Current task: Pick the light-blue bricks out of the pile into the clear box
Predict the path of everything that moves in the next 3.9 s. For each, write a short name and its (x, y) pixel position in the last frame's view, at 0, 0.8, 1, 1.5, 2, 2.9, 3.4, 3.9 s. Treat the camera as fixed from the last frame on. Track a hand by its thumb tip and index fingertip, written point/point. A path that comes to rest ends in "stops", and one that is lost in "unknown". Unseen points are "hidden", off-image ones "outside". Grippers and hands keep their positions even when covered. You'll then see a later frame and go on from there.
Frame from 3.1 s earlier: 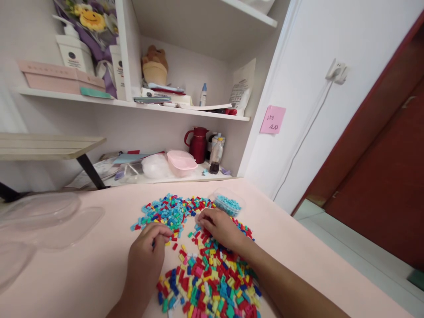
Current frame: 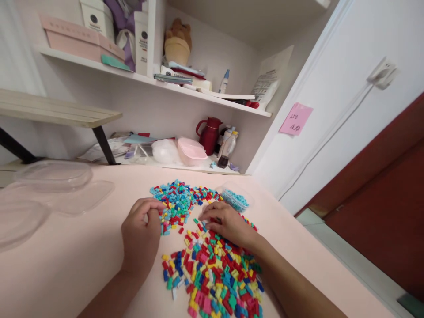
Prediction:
left hand: (152, 211)/(164, 211) (148, 211)/(155, 207) (148, 212)/(156, 208) (149, 212)/(157, 209) (155, 213)/(163, 211) (164, 214)/(173, 216) stops
right hand: (207, 226)/(200, 222) (209, 216)/(209, 214) (231, 194)/(229, 193) (230, 197)/(224, 193) (193, 237)/(180, 220) (203, 225)/(193, 223) (200, 226)/(194, 222) (205, 214)/(203, 214)

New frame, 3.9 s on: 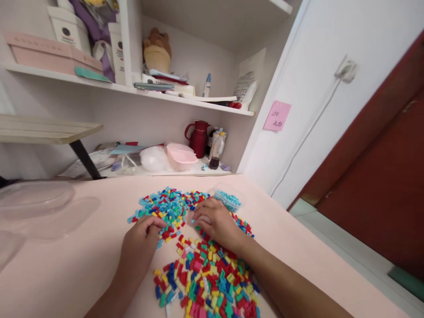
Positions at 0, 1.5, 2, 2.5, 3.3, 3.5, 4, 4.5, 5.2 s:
left hand: (155, 227)/(164, 227) (154, 228)/(164, 228) (153, 229)/(163, 228) (154, 227)/(162, 226) (144, 227)/(155, 222) (146, 227)/(156, 222) (159, 232)/(171, 235) (164, 235)/(176, 237) (164, 233)/(178, 230)
right hand: (197, 220)/(195, 221) (197, 221)/(191, 221) (192, 229)/(191, 228) (228, 193)/(226, 190) (178, 261)/(164, 246) (189, 233)/(180, 234) (202, 219)/(194, 214) (205, 217)/(197, 218) (206, 222)/(197, 219)

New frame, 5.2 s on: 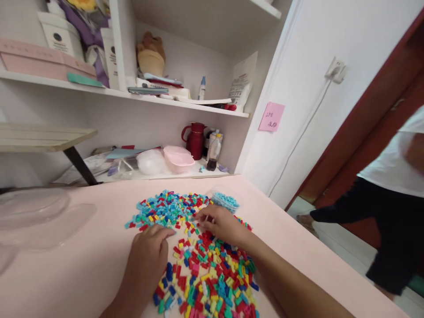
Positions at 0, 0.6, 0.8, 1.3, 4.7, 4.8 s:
empty clear plastic box: hidden hidden hidden (178, 265) outside outside
left hand: (162, 238)/(176, 235) (163, 240)/(177, 237) (164, 238)/(176, 237) (170, 252)/(176, 238) (160, 221)/(157, 213) (159, 226)/(163, 223)
right hand: (204, 225)/(196, 223) (200, 226)/(193, 224) (200, 222)/(195, 220) (226, 193)/(223, 194) (129, 242)/(123, 259) (172, 224)/(164, 237)

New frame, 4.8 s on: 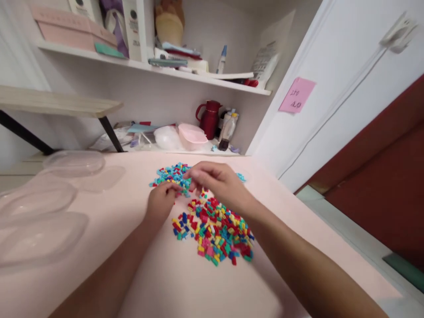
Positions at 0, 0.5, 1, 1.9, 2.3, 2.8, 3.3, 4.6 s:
left hand: (176, 187)/(179, 185) (171, 192)/(180, 189) (173, 191)/(182, 191) (166, 189)/(174, 186) (160, 187)/(168, 184) (170, 190)/(181, 191) (172, 191)/(182, 192) (174, 196)/(186, 199)
right hand: (193, 175)/(186, 184) (224, 206)/(218, 213) (215, 224)/(206, 232) (211, 183)/(206, 189) (204, 192)/(194, 185) (201, 199)/(192, 198) (199, 199)/(192, 198) (208, 184)/(203, 189)

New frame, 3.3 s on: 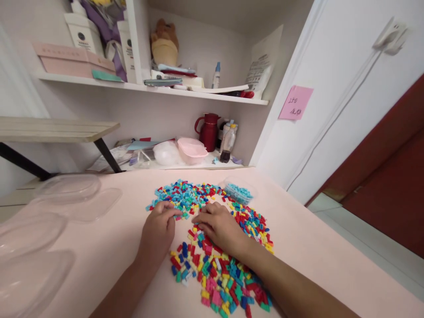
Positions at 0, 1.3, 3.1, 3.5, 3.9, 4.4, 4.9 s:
left hand: (170, 216)/(182, 215) (173, 222)/(186, 224) (146, 211)/(156, 208) (145, 213)/(152, 207) (142, 212)/(151, 206) (150, 211)/(157, 208) (150, 209)/(159, 209)
right hand: (200, 224)/(193, 223) (209, 207)/(204, 212) (251, 180)/(248, 180) unknown

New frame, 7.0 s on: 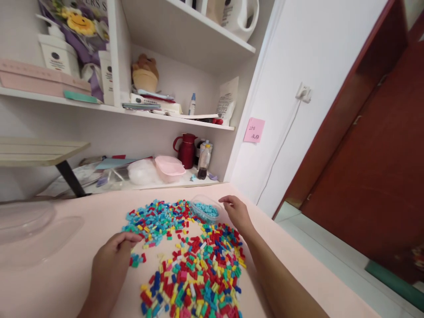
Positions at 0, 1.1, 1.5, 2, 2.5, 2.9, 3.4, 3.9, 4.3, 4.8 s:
left hand: (129, 242)/(137, 240) (123, 244)/(134, 241) (140, 249)/(156, 245) (152, 243)/(165, 237) (146, 241)/(155, 238) (142, 242)/(151, 239) (142, 242)/(150, 239) (148, 244)/(158, 243) stops
right hand: (226, 205)/(218, 202) (217, 215)/(216, 214) (209, 215)/(201, 204) (187, 245)/(178, 245) (188, 246)/(178, 249) (189, 240)/(185, 241) (213, 206)/(208, 204) (179, 243)/(165, 243) (183, 244)/(176, 242) (186, 242)/(182, 244)

